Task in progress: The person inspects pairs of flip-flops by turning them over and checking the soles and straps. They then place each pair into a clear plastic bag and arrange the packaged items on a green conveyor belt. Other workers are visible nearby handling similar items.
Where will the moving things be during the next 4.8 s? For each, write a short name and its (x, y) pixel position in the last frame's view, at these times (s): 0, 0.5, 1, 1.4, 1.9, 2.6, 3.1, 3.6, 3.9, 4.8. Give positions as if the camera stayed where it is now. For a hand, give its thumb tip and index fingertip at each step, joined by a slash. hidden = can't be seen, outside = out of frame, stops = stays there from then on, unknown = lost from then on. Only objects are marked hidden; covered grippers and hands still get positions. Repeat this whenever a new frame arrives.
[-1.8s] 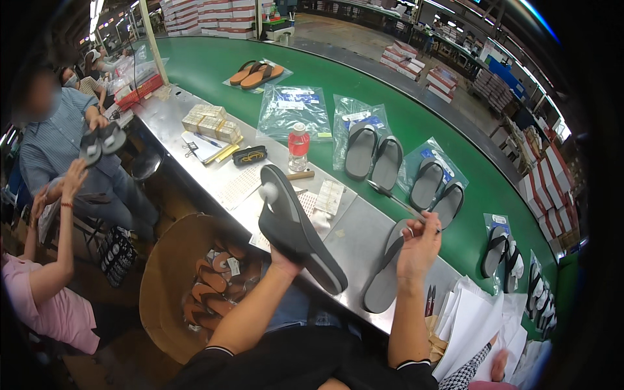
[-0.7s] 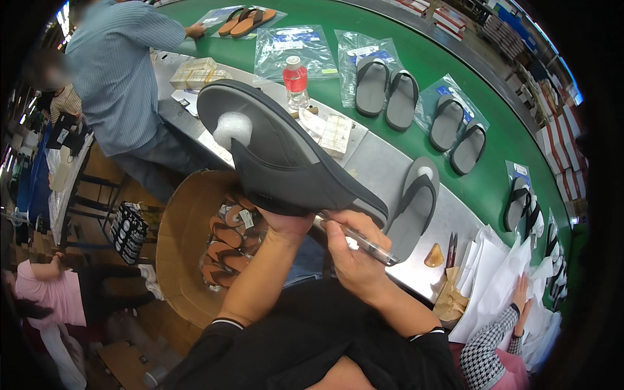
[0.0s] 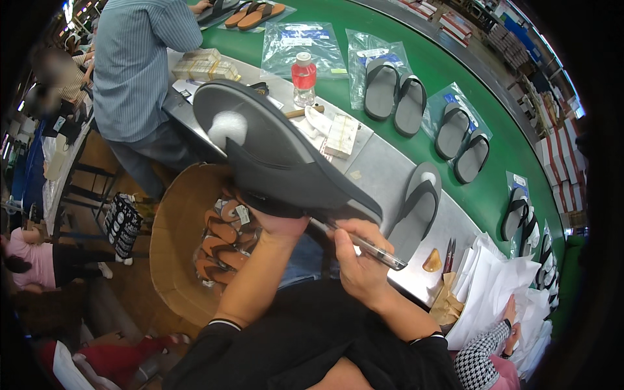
grey flip-flop with black strap: (285, 161) (237, 206) (356, 191) (367, 185) (347, 195) (343, 152) (365, 160) (378, 175) (378, 176) (379, 191)
grey flip-flop with black strap: (414, 214) (414, 214) (414, 214) (412, 203) (403, 211) (431, 186) (431, 187) (433, 200) (431, 199) (416, 186)
pen: (363, 245) (316, 138) (313, 128) stops
left hand: (238, 183)/(267, 154) (198, 206)/(217, 187) (338, 201)/(337, 186) (356, 205)/(364, 201) (351, 228)/(365, 212) (317, 194)/(304, 164) (336, 197)/(332, 160) (360, 176)/(370, 165) (357, 173)/(367, 164) (325, 192)/(322, 179)
right hand: (336, 234)/(338, 221) (316, 156)/(312, 136) (421, 228)/(432, 224) (413, 224)/(404, 214) (380, 235)/(371, 236) (431, 234)/(453, 217) (430, 234)/(451, 216) (460, 218)/(438, 204) (458, 217)/(435, 202) (402, 204)/(411, 196)

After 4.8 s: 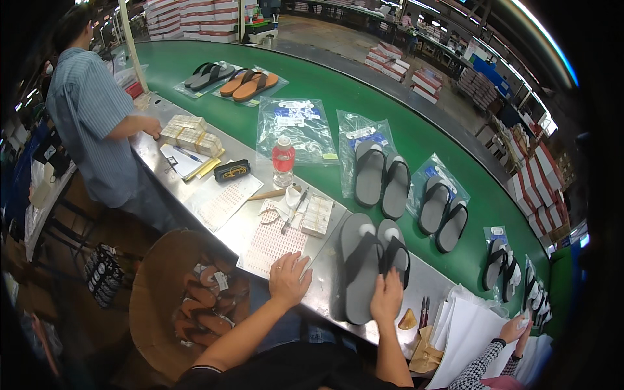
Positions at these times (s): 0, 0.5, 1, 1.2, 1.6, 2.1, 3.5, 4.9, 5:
grey flip-flop with black strap: (359, 266) (410, 208) (388, 177) (383, 176) (385, 183) (389, 183) (297, 140) stops
grey flip-flop with black strap: (393, 258) (359, 200) (339, 174) (336, 173) (340, 177) (341, 178) (329, 146) stops
pair of grey flip-flops: (443, 215) (443, 215) (443, 215) (443, 215) (443, 215) (443, 215) (443, 215) (483, 227) (481, 224)
left hand: (308, 271)/(306, 259) (309, 276)/(307, 264) (308, 278)/(306, 267) (307, 279)/(306, 269) (306, 278)/(305, 269) (306, 279)/(304, 269) (297, 277)/(295, 270) (289, 275)/(288, 268) (289, 274)/(288, 267)
right hand: (381, 276)/(389, 268) (399, 228)/(389, 224) (381, 194)/(370, 185) (377, 190)/(366, 182) (382, 197)/(372, 188) (385, 196)/(375, 187) (426, 228)/(432, 226) (481, 256)/(481, 241) (479, 255)/(479, 241)

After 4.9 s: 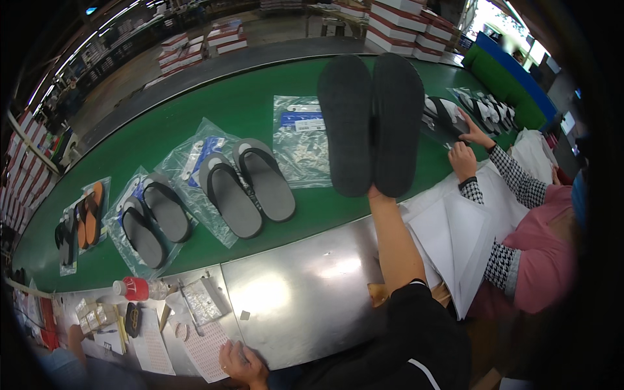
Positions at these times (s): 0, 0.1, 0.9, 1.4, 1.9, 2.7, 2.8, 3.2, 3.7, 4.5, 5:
grey flip-flop with black strap: (142, 234) (142, 234) (142, 234) (142, 234) (137, 227) (146, 179) (159, 168) (213, 186) (214, 196) stops
grey flip-flop with black strap: (166, 208) (166, 208) (166, 208) (166, 208) (166, 209) (120, 192) (127, 202) (171, 226) (172, 230) stops
pair of grey flip-flops: (371, 125) (366, 125) (341, 127) (336, 140) (333, 139) (318, 143) (311, 147) (293, 156) (288, 158) stops
left hand: (245, 350)/(238, 345) (244, 350)/(237, 345) (237, 346)/(229, 341) (247, 332)/(239, 326) (160, 228)/(150, 225) (132, 204)/(136, 197) (147, 208)/(153, 196) (196, 224)/(205, 208) (197, 226)/(205, 211) (197, 230)/(204, 216) (193, 231)/(199, 218)
right hand: (397, 151)/(383, 137) (394, 153)/(380, 139) (367, 158)/(352, 146) (354, 156)/(337, 145) (352, 160)/(336, 151) (335, 170)/(318, 161) (331, 172)/(314, 163) (317, 180)/(299, 172) (311, 185)/(293, 177) (311, 186)/(292, 181) (315, 184)/(298, 178)

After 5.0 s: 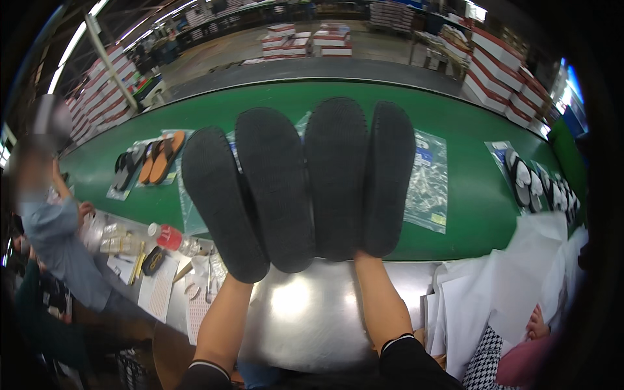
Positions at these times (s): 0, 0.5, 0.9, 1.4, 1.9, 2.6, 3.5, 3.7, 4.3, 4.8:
grey flip-flop with black strap: (276, 188) (265, 194) (225, 170) (205, 185) (210, 178) (216, 169) (213, 162) (228, 160) (266, 193) (267, 196)
grey flip-flop with black strap: (223, 203) (219, 203) (208, 166) (235, 183) (238, 181) (243, 177) (240, 171) (200, 166) (222, 209) (222, 208)
pair of grey flip-flops: (323, 191) (323, 191) (323, 191) (323, 191) (329, 192) (373, 177) (346, 189) (348, 192) (345, 191) (341, 193)
pair of grey flip-flops: (358, 178) (367, 177) (426, 167) (422, 182) stops
left hand: (246, 212)/(257, 202) (247, 204)/(257, 194) (210, 176)/(215, 172) (236, 194)/(216, 186) unknown
right hand: (377, 213)/(363, 201) (381, 203)/(366, 190) (433, 194)/(425, 183) (378, 194)/(382, 182) (338, 194)/(348, 187) (391, 193)/(374, 182) (361, 198)/(347, 188) (358, 199)/(343, 189) (357, 201)/(344, 192) (352, 201)/(340, 193)

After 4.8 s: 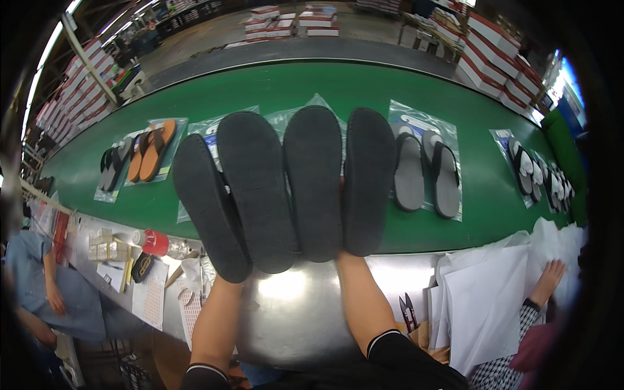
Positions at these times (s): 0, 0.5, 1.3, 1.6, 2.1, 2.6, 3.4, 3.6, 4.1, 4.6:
grey flip-flop with black strap: (258, 190) (196, 150) (238, 168) stops
grey flip-flop with black strap: (210, 207) (212, 148) (273, 157) stops
pair of grey flip-flops: (340, 182) (339, 141) (341, 158) stops
orange flip-flop with brown strap: (138, 156) (138, 156) (138, 156) (138, 156) (138, 156) (154, 163) (423, 255) (455, 267) (389, 317) (285, 341)
orange flip-flop with brown strap: (158, 150) (158, 150) (158, 150) (158, 150) (158, 150) (179, 162) (356, 243) (359, 262) (304, 326) (336, 336)
clear plastic bag: (154, 153) (154, 153) (154, 153) (142, 162) (136, 193) (166, 192) stops
left hand: (230, 216)/(244, 206) (194, 159)/(195, 162) (343, 316)/(343, 308) (352, 295)/(355, 284) (360, 290)/(363, 283) (348, 293)/(354, 285) (334, 287)/(333, 275) (328, 293)/(329, 279) (281, 355)/(289, 346) (287, 351)/(262, 316)
right hand: (351, 191)/(338, 182) (348, 143)/(352, 145) (203, 210)/(199, 198) (173, 189)/(170, 174) (161, 184)/(173, 183) (160, 155)/(169, 155) (406, 270)/(386, 252) (414, 281)/(395, 263) (367, 308)/(345, 291) (329, 339)/(329, 318)

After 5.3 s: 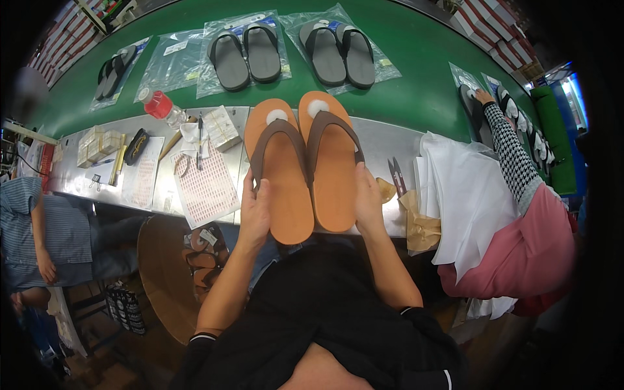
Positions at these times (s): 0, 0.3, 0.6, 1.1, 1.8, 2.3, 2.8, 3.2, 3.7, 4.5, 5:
orange flip-flop with brown strap: (280, 171) (275, 167) (273, 172) (274, 173) (273, 178) (255, 167) (261, 143) (268, 160) (273, 162) (268, 167) (257, 177)
orange flip-flop with brown strap: (331, 161) (331, 158) (331, 163) (335, 164) (321, 173) (349, 156) (340, 134) (348, 154) (340, 160) (341, 163) (332, 166)
left hand: (264, 181)/(261, 166) (241, 179)/(270, 169) (256, 180)/(258, 155) (259, 190)/(253, 157) (275, 205)/(297, 197) (238, 199)/(237, 177) (248, 193)/(228, 155) (259, 195)/(242, 152) (256, 205)/(246, 152) (260, 190)/(291, 179) (259, 203)/(294, 200)
right hand: (360, 165)/(342, 164) (359, 166)/(347, 151) (354, 175)/(355, 151) (357, 177)/(358, 151) (323, 193)/(303, 197) (363, 184)/(360, 162) (372, 183)/(380, 148) (373, 171)/(373, 149) (369, 173)/(359, 150) (353, 184)/(317, 181) (350, 192)/(311, 200)

